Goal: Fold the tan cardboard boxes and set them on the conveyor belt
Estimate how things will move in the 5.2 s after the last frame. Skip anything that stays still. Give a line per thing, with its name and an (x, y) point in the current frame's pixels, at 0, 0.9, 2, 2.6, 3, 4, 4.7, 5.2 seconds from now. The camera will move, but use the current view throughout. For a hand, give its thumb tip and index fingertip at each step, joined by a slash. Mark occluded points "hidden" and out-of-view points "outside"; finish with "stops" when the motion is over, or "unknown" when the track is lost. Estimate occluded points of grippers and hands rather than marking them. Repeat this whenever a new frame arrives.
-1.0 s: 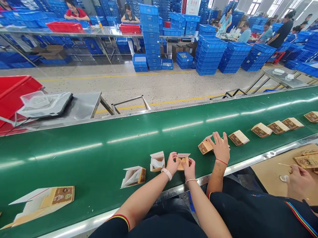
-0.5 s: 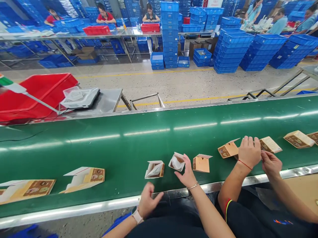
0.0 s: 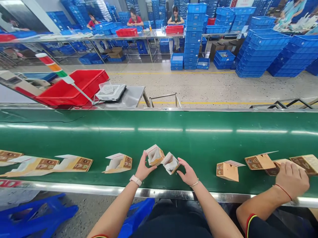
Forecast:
tan cardboard box: (170, 163) (182, 158) (199, 159) (228, 160) (286, 168) stops
tan cardboard box: (155, 155) (165, 149) (165, 149) (191, 159) (197, 159) (220, 161) (231, 163) (262, 164)
left hand: (155, 166)/(147, 156) (181, 160)/(179, 162) (184, 170)/(180, 173) (186, 167)/(186, 157) (194, 168)/(197, 162) (207, 158)/(205, 153) (217, 159)/(211, 153) (184, 184)/(184, 180)
right hand: (178, 172)/(178, 163) (186, 157)/(189, 166) (197, 157)/(202, 157) (212, 163)/(217, 158) (195, 170)/(193, 160) (213, 161)/(212, 161) outside (195, 176)/(196, 162)

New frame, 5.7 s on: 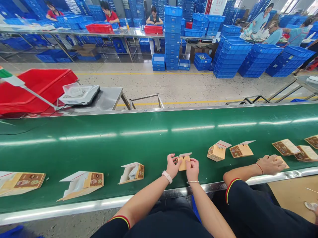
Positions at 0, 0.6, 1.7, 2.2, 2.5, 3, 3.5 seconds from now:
tan cardboard box: (184, 161) (192, 160) (187, 160) stops
tan cardboard box: (132, 173) (132, 173) (150, 164) (159, 164) (140, 168) stops
tan cardboard box: (83, 184) (83, 184) (83, 184) (83, 184) (110, 178) (142, 169) (158, 167)
left hand: (180, 160)/(177, 157) (191, 159)/(189, 154) (164, 162)/(159, 154) (153, 188)/(152, 191) (139, 184)/(140, 173) (150, 169)/(146, 163) (126, 178)/(124, 176)
right hand: (187, 160)/(185, 166) (195, 159)/(200, 159) (169, 162)/(173, 165) (178, 163)/(184, 160) (146, 183)/(144, 169) (157, 166)/(162, 165) (145, 190)/(146, 181)

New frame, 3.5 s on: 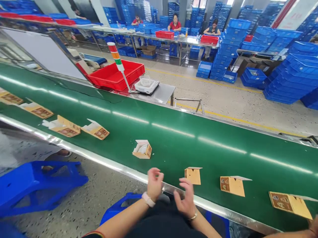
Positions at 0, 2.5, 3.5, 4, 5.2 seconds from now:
tan cardboard box: (143, 149) hidden (184, 158) stops
tan cardboard box: (96, 130) (96, 130) (135, 139) (144, 143) (169, 154)
right hand: (175, 192)/(179, 183) (184, 167)/(187, 163) (145, 153)/(144, 153) (150, 158)/(149, 158) (129, 173)/(131, 158)

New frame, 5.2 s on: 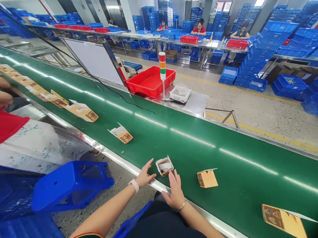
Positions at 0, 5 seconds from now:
left hand: (158, 176)/(158, 169) (198, 224)/(196, 215)
right hand: (163, 194)/(167, 177) (211, 156)/(211, 155)

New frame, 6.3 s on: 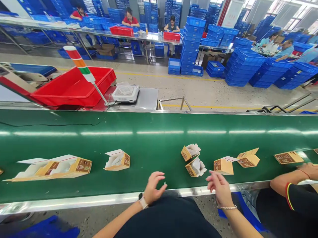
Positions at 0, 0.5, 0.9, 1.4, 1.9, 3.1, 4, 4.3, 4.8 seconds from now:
tan cardboard box: (196, 167) (197, 168) (200, 168) (206, 169) (235, 168) (263, 162) stops
tan cardboard box: (190, 152) (190, 152) (190, 152) (190, 152) (239, 156) (234, 162) (243, 159) stops
tan cardboard box: (118, 160) (118, 160) (118, 160) (118, 160) (118, 160) (118, 160) (175, 156) (180, 157) (188, 155)
left hand: (163, 184)/(163, 178) (197, 179)/(198, 169) (195, 171)/(194, 167) (196, 165)/(193, 161) (201, 163)/(201, 149) (210, 161)/(206, 158) (176, 162)/(178, 160) (177, 157)/(173, 155) (179, 162)/(176, 161)
right hand: (208, 174)/(206, 171) (199, 178)/(197, 173) (200, 167)/(203, 171) (200, 171)/(204, 165) (216, 170)/(224, 165) (211, 162)/(214, 163) (177, 162)/(176, 163) (180, 156)/(184, 155) (189, 154)/(192, 152)

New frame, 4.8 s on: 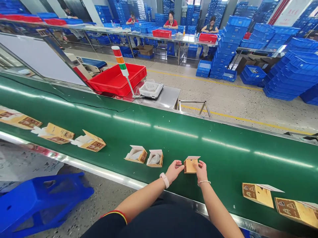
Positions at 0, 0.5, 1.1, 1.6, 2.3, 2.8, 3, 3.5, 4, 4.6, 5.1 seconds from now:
tan cardboard box: (155, 158) (160, 159) (166, 164) (168, 163) (168, 163) (168, 163) (168, 163) hidden hidden hidden hidden
tan cardboard box: (136, 155) (136, 155) (136, 155) (152, 156) (154, 153) (154, 153) (154, 153) (154, 153) (154, 153) (154, 153) hidden
tan cardboard box: (89, 141) (89, 141) (89, 141) (89, 141) (89, 141) (110, 140) (117, 142) (117, 139) (117, 139) (117, 139) hidden
tan cardboard box: (56, 134) (56, 134) (56, 134) (56, 134) (56, 134) (56, 134) (56, 134) (56, 134) (95, 140) (122, 149) (139, 149)
tan cardboard box: (24, 121) (24, 121) (24, 121) (24, 121) (24, 121) (24, 121) (24, 121) (24, 121) (24, 121) (24, 121) (30, 112)
left hand: (183, 168)/(180, 166) (166, 166)/(167, 163) (169, 171)/(169, 170) (165, 160)/(163, 158) (115, 157)/(115, 153) (134, 158)/(134, 157) (140, 153)/(136, 152) (124, 157)/(122, 155) (112, 159)/(118, 154) (132, 153)/(130, 151) (85, 140)/(88, 136)
right hand: (195, 163)/(200, 162) (167, 166)/(166, 163) (174, 170)/(180, 164) (169, 160)/(169, 163) (142, 172)/(140, 163) (135, 160)/(136, 158) (145, 154)/(145, 159) (144, 159)/(151, 153) (121, 158)/(121, 151) (135, 156)/(143, 154) (97, 145)/(97, 136)

